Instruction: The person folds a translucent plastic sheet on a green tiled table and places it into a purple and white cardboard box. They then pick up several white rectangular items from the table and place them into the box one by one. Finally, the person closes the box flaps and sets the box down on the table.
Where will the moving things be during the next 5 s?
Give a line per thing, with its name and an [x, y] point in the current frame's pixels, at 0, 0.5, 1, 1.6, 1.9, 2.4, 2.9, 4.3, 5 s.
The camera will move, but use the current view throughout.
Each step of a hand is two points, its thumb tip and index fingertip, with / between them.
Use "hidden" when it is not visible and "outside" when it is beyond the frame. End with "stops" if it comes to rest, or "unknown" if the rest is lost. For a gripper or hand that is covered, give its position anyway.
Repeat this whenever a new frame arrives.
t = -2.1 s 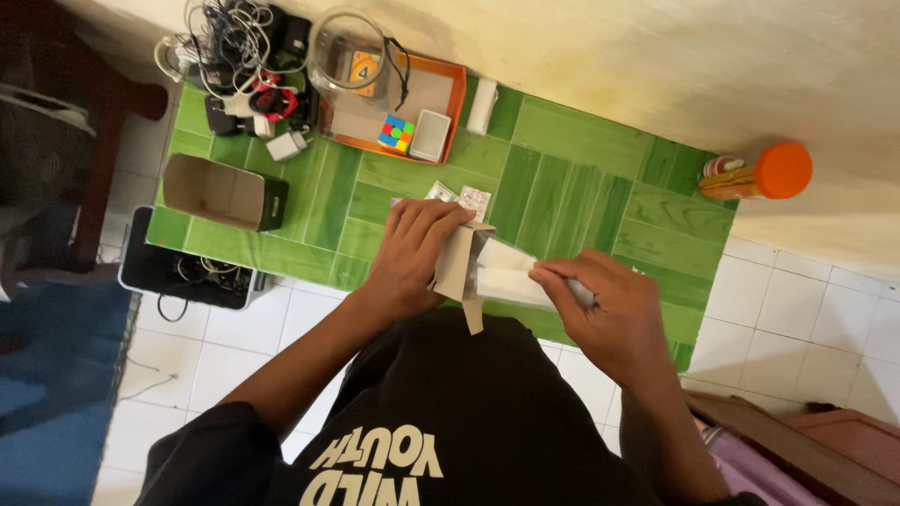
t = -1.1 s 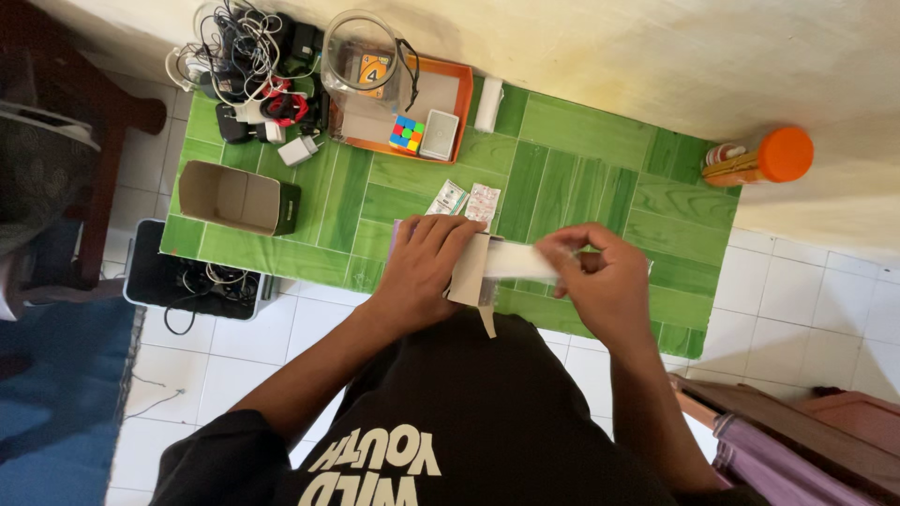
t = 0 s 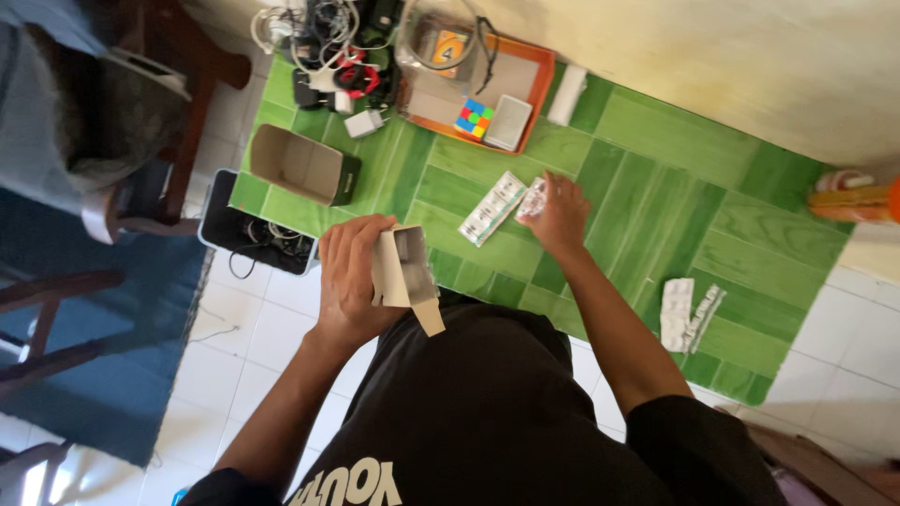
purple and white cardboard box: [387, 267] [398, 264] [489, 267] [536, 315] [545, 331] [547, 341] [540, 349] [539, 363] [536, 361]
left hand: [417, 272]/[388, 218] [444, 285]/[379, 209] [486, 261]/[482, 191] [525, 279]/[490, 185] [537, 302]/[553, 252] [540, 302]/[552, 261] [526, 297]/[537, 275] [523, 323]/[531, 302] [530, 321]/[535, 307]
right hand: [521, 220]/[544, 177] [536, 203]/[557, 176] [517, 244]/[530, 206] [580, 294]/[595, 246] [591, 311]/[610, 266] [621, 306]/[625, 277] [597, 324]/[608, 296] [615, 333]/[611, 318] [611, 329]/[604, 318]

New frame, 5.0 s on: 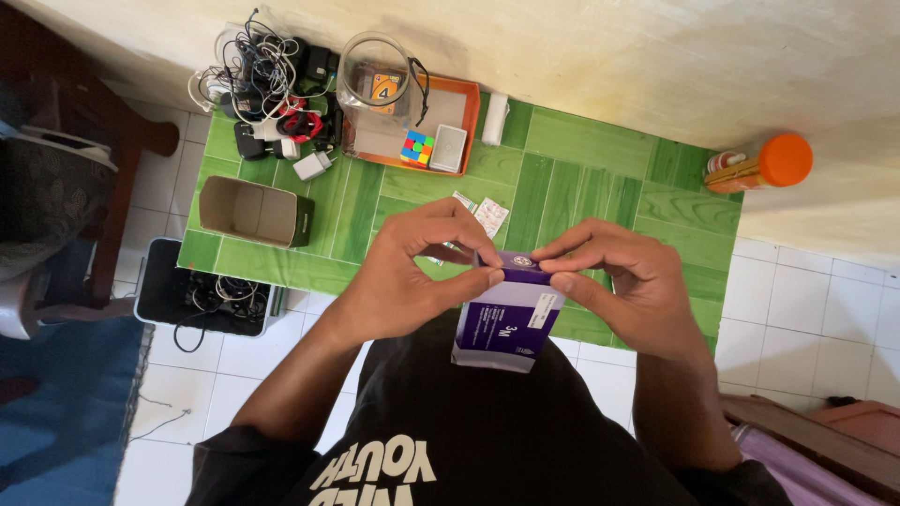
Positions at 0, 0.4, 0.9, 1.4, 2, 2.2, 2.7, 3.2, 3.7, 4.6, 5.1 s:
purple and white cardboard box: [506, 315] [509, 312] [506, 307] [673, 258] [583, 290] [557, 275] [543, 250] [645, 174] [661, 162] stops
white and green medicine strip: [456, 214] [456, 214] [456, 214] [456, 214] [456, 214] [456, 214] [456, 214] [456, 214] [456, 214] [412, 228] [392, 238]
small pinkish blister pack: [491, 216] [491, 216] [491, 216] [491, 216] [491, 216] [491, 216] [491, 216] [491, 216] [491, 216] [491, 216] [456, 220]
white blister pack: [625, 292] [625, 292] [625, 292] [625, 292] [625, 292] [625, 292] [625, 292] [625, 292] [625, 292] [581, 260] [473, 206]
narrow foil medicine strip: [645, 294] [645, 294] [645, 294] [645, 294] [645, 294] [645, 294] [645, 294] [645, 294] [645, 294] [598, 257] [483, 203]
left hand: [495, 277]/[496, 263] [498, 281]/[492, 267] [495, 276]/[492, 254] [444, 253]/[425, 230] [532, 307]/[524, 245] [540, 308]/[538, 242] [528, 283]/[512, 205] [458, 290]/[434, 237] [428, 276]/[406, 239] [417, 262]/[410, 245] [406, 276]/[400, 255]
right hand: [558, 279]/[551, 270] [560, 277]/[550, 263] [546, 285]/[542, 263] [736, 270]/[749, 250] [622, 309]/[636, 294] [597, 292]/[609, 270] [587, 269]/[590, 251] [674, 190]/[676, 188] [676, 205]/[684, 211] [564, 269]/[568, 270] [464, 220]/[486, 206]

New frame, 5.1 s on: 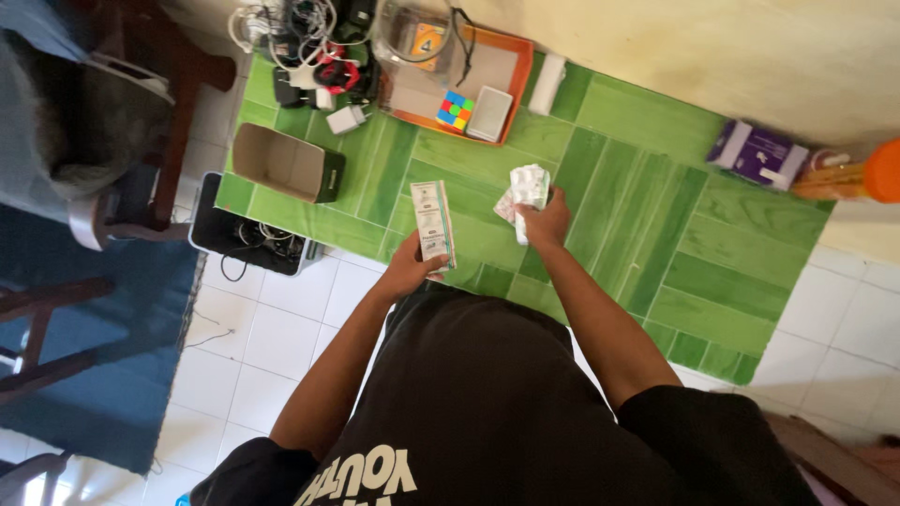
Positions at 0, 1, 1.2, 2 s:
white and green medicine strip: [432, 224] [612, 231] [671, 260] [597, 250]
small pinkish blister pack: [506, 207] [632, 255] [682, 275] [601, 249]
white blister pack: [527, 194] [652, 280] [714, 303] [638, 260]
narrow foil medicine strip: [539, 193] [653, 286] [706, 300] [623, 257]
left hand: [445, 258]/[442, 235] [603, 261]/[616, 257] [665, 290]/[676, 272] [587, 266]/[574, 239]
right hand: [516, 204]/[543, 191] [610, 269]/[610, 257] [677, 280]/[668, 256] [895, 180]/outside

